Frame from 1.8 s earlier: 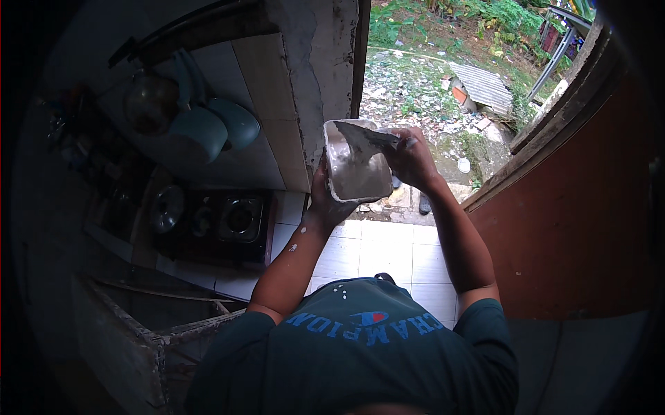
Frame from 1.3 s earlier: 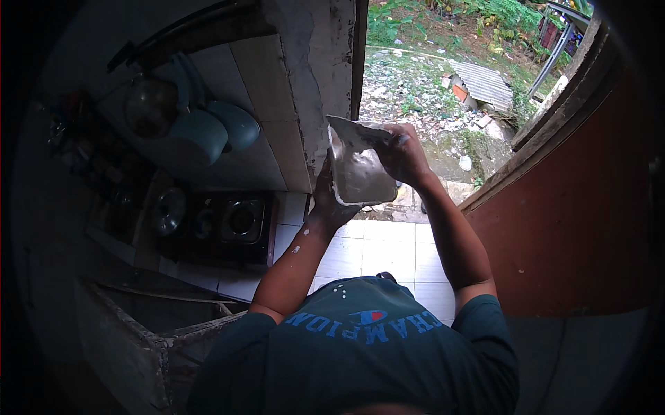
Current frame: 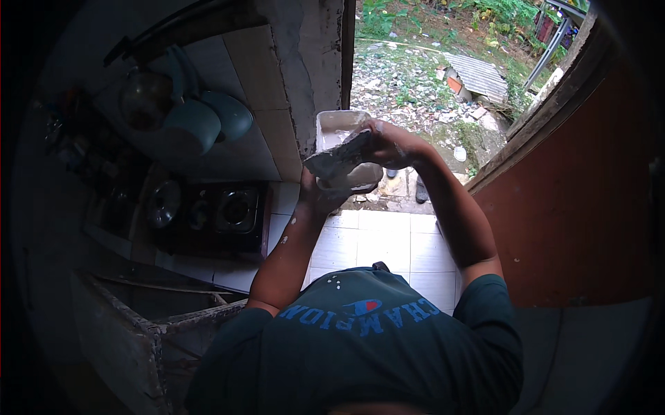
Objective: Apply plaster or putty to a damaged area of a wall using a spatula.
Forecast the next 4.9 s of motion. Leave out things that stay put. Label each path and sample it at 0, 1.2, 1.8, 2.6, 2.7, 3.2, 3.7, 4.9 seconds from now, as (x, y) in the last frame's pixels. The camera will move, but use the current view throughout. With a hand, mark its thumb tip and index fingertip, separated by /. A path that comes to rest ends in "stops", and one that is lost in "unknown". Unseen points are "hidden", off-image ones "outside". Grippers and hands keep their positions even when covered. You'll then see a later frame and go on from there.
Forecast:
white rectangular plastic tub: (347, 149) (338, 153) (328, 154) (323, 146) (322, 147) (314, 146) (305, 144) (317, 143)
wide plaster-covered scraper: (341, 157) (353, 135) (368, 154) (361, 162) (356, 157) (355, 131) (356, 137) (347, 146)
left hand: (312, 153)/(351, 144) (303, 148)/(341, 136) (305, 153)/(329, 138) (297, 152)/(314, 132) (296, 152)/(317, 131) (285, 153)/(306, 131) (279, 154)/(305, 128) (286, 146)/(314, 128)
right hand: (355, 157)/(347, 149) (370, 141)/(366, 143) (376, 156)/(382, 153) (354, 173)/(352, 171) (353, 169)/(353, 166) (361, 147)/(357, 139) (367, 147)/(368, 144) (364, 164)/(359, 147)

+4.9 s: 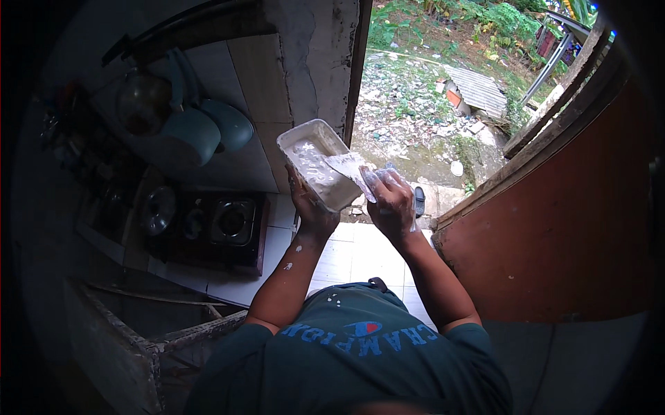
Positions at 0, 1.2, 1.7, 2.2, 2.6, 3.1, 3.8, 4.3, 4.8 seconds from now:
white rectangular plastic tub: (322, 165) (326, 167) (323, 168) (338, 176) (343, 180) (350, 182) (357, 185) (339, 181) (330, 177)
wide plaster-covered scraper: (353, 170) (378, 188) (389, 186) (389, 179) (391, 146) (381, 170) (362, 161) (350, 158) (332, 196)
left hand: (290, 167)/(319, 148) (298, 165)/(327, 149) (311, 171)/(323, 150) (323, 186)/(341, 163) (314, 184)/(346, 168) (321, 175)/(356, 166) (323, 175)/(361, 168) (306, 178)/(344, 168) (300, 190)/(337, 172)
right hand: (370, 189)/(366, 172) (386, 195)/(381, 190) (401, 191)/(393, 191) (399, 183)/(394, 182) (403, 153)/(395, 153) (395, 178)/(399, 185) (373, 172)/(369, 171) (360, 174)/(357, 169) (352, 200)/(343, 194)

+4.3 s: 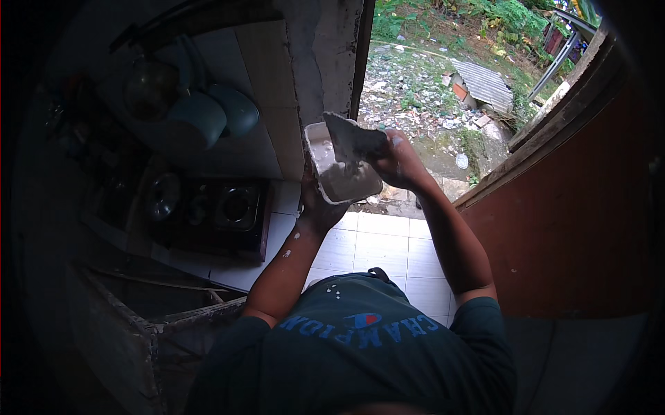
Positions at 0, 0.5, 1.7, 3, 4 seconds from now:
white rectangular plastic tub: (342, 163) (332, 158) (329, 163) (259, 202) (330, 384)
wide plaster-covered scraper: (352, 140) (335, 176) (334, 149) (263, 212) (300, 391)
left hand: (309, 160)/(347, 150) (303, 170)/(340, 154) (298, 161)/(338, 145) (229, 216)/(258, 188) (336, 405)/(316, 389)
right hand: (362, 156)/(360, 152) (354, 181)/(346, 175) (346, 167)/(349, 160) (281, 211)/(269, 205) (309, 385)/(291, 389)

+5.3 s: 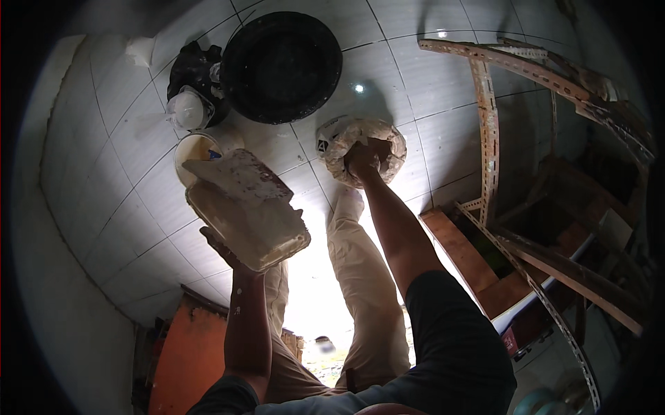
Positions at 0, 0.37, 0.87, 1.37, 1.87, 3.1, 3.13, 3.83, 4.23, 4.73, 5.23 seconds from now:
white rectangular plastic tub: (247, 215) (269, 204) (260, 194) (280, 179) (295, 173) (307, 176) (302, 177) (285, 214) outside hidden hidden
wide plaster-covered scraper: (244, 177) (274, 164) (263, 152) (283, 135) (298, 129) (320, 135) (314, 135) (294, 160) hidden hidden hidden
small white plastic scoop cup: hidden hidden hidden (377, 155) (366, 163) (341, 199) (347, 197) hidden hidden hidden hidden
left hand: (234, 247)/(223, 211) (265, 216)/(240, 206) (259, 211)/(242, 193) (248, 191)/(264, 166) (253, 174)/(292, 154) (262, 175)/(301, 160) (261, 177)/(300, 161) (236, 202)/(285, 187) unknown
right hand: (353, 155)/(359, 150) (371, 139)/(383, 130) (371, 150)/(381, 142) (378, 158)/(385, 142) (346, 198)/(394, 150) (329, 206)/(375, 199) (329, 206)/(378, 196) (404, 196)/(409, 181) unknown

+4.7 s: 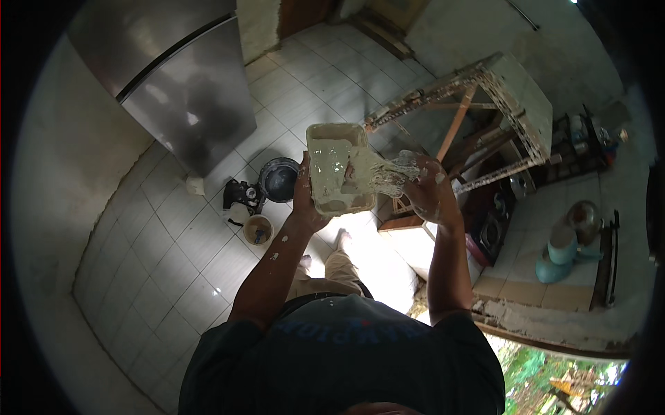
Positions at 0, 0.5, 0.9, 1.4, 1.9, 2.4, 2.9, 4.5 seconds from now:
white rectangular plastic tub: (341, 169) (349, 190) (348, 201) (360, 205) (386, 206) (399, 204) (405, 201) (412, 193)
wide plaster-covered scraper: (378, 173) (360, 213) (359, 202) (375, 204) (415, 178) (408, 188) (412, 199) (411, 183)
left hand: (305, 154)/(340, 151) (317, 170)/(354, 168) (309, 182)/(349, 179) (315, 184)/(361, 181) (356, 183)/(389, 184) (373, 179)/(405, 182) (386, 182)/(413, 182) (390, 168)/(421, 173)
right hand: (401, 182)/(400, 169) (371, 228)/(379, 203) (374, 220)/(370, 211) (387, 218)/(397, 199) (411, 207)/(422, 188) (413, 210)/(427, 192) (423, 211)/(436, 200) (407, 213)/(412, 202)

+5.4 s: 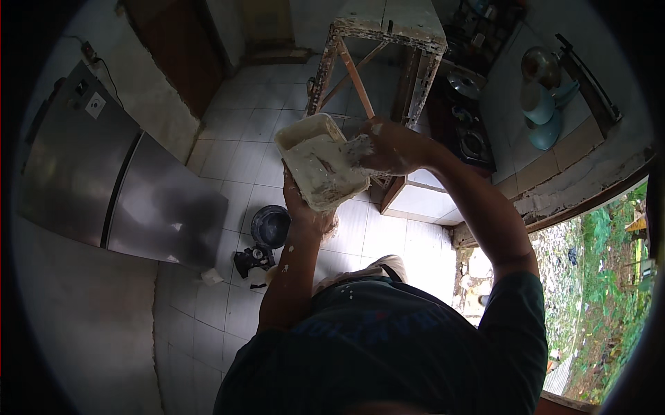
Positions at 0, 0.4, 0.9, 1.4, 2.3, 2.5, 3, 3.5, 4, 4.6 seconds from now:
white rectangular plastic tub: (321, 163) (320, 160) (307, 163) (312, 167) (315, 165) (317, 166) (314, 161) (337, 159) (364, 154) (409, 153)
wide plaster-covered scraper: (343, 155) (325, 144) (331, 142) (331, 128) (319, 158) (316, 180) (327, 158) (361, 122) (387, 117) (418, 140)
left hand: (288, 164)/(314, 142) (283, 163)/(310, 137) (273, 162)/(301, 137) (279, 167)/(307, 142) (294, 165)/(320, 148) (288, 166)/(315, 148) (277, 160)/(311, 136) (300, 151)/(332, 133) (324, 141)/(362, 128) (373, 132)/(414, 128)
right hand: (359, 167)/(354, 142) (345, 161)/(344, 140) (339, 160)/(344, 129) (345, 154)/(355, 122) (321, 180)/(327, 174) (336, 193)/(339, 186) (341, 174)/(343, 149) (372, 138)/(378, 118) (393, 136)/(400, 125) (429, 150)/(427, 138)

